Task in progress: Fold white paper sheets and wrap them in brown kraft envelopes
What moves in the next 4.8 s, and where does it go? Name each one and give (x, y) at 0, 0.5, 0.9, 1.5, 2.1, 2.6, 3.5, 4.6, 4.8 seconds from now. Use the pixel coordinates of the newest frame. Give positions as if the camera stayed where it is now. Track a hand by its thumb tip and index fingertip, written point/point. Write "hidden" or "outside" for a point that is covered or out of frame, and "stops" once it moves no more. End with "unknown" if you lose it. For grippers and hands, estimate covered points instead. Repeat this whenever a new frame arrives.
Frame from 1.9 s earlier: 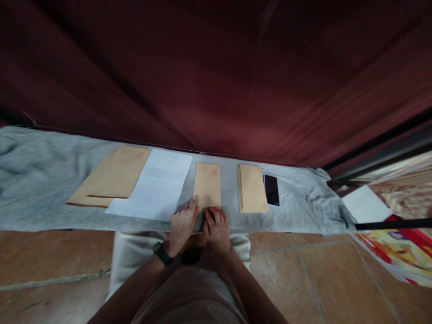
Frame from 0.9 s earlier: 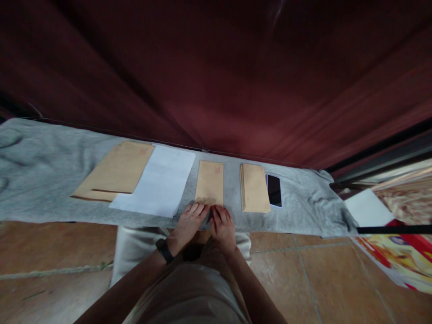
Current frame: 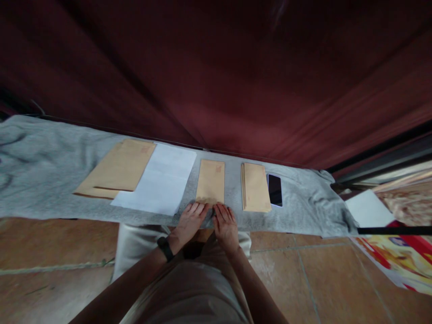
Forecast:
left hand: (200, 215)/(210, 207) (198, 215)/(207, 207) (200, 217)/(207, 208) (206, 219)/(211, 206) stops
right hand: (216, 218)/(214, 205) (214, 217)/(214, 204) (205, 209)/(203, 198) (204, 182)/(199, 175) (202, 186)/(199, 176) (203, 193)/(197, 185) (208, 201)/(204, 192) (221, 207)/(217, 195) (217, 206)/(217, 194)

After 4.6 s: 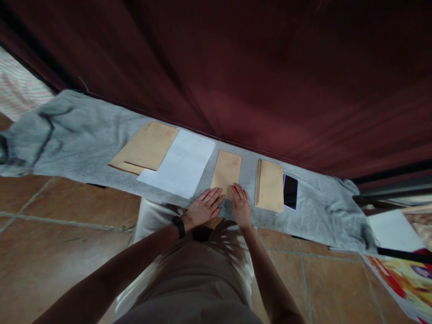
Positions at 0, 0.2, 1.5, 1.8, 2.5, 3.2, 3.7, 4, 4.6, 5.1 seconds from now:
left hand: (218, 209)/(225, 197) (219, 210)/(225, 197) (219, 209)/(224, 197) (217, 207)/(222, 195) (216, 206)/(219, 193) (231, 190)/(234, 178) (238, 179)/(239, 167) (239, 177)/(241, 165) (240, 172)/(240, 161) (232, 168)/(229, 156)
right hand: (234, 199)/(230, 187) (230, 196)/(231, 186) (224, 208)/(224, 195) (229, 207)/(230, 196) stops

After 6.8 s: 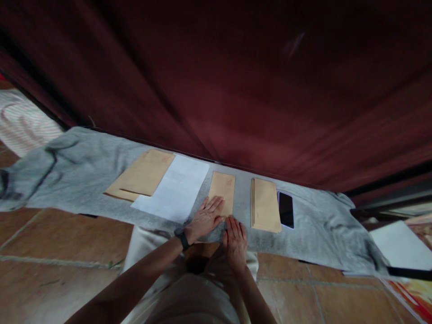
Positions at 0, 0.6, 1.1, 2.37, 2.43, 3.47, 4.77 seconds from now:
left hand: (222, 218)/(224, 204) (219, 216)/(224, 205) (213, 216)/(215, 202) (217, 212)/(214, 194) (220, 212)/(218, 195) (213, 215)/(212, 199) (233, 200)/(237, 191)
right hand: (227, 233)/(226, 220) (221, 230)/(222, 217) (227, 230)/(228, 217) (225, 226)/(226, 214) (228, 224)/(227, 213) (232, 232)/(228, 226) (233, 239)/(228, 227)

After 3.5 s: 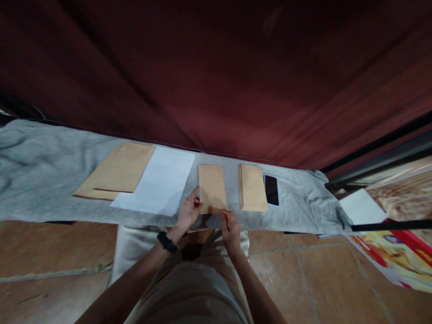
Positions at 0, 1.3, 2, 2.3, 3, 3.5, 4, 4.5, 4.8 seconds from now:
left hand: (202, 204)/(200, 189) (221, 188)/(224, 178) (222, 206)/(228, 197) (222, 211)/(229, 203) (221, 222)/(228, 208) (219, 228)/(224, 210) (218, 230)/(221, 210) (214, 232)/(219, 211) (212, 230)/(218, 212)
right hand: (221, 217)/(218, 212) (223, 224)/(218, 213) (223, 224)/(218, 213) (224, 225)/(217, 214) (225, 223)/(219, 217) (226, 221)/(220, 212) (221, 221)/(218, 208) (223, 221)/(221, 209) (227, 211)/(226, 202)

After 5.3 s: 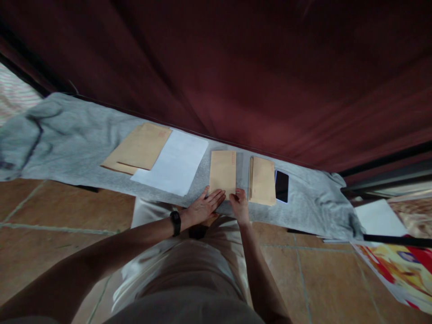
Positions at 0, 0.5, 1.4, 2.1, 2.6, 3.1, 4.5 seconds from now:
small brown kraft envelope: (223, 175) (226, 176) (217, 167) (223, 175) (224, 181) (228, 176) (267, 180)
left hand: (216, 213)/(226, 199) (218, 205)/(221, 189) (209, 175)/(209, 181) (215, 197)/(227, 188) (210, 202)/(213, 187) (221, 198)/(217, 190) (252, 193)/(255, 190)
right hand: (232, 195)/(233, 191) (235, 194)/(237, 191) (228, 191)/(227, 186) (241, 192)/(229, 194) (231, 198)/(231, 203) (240, 197)/(237, 202) (276, 201)/(272, 201)

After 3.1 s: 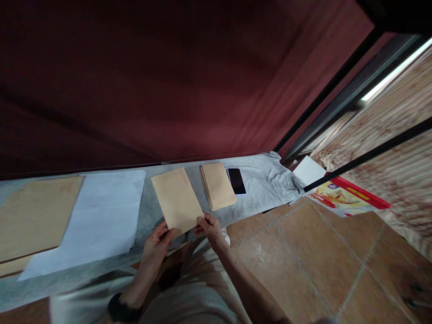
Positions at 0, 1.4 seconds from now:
small brown kraft envelope: (178, 201) (220, 184)
left hand: (176, 229)/(173, 221) (212, 203)/(214, 199)
right hand: (197, 216)/(199, 222) (235, 200)/(233, 200)

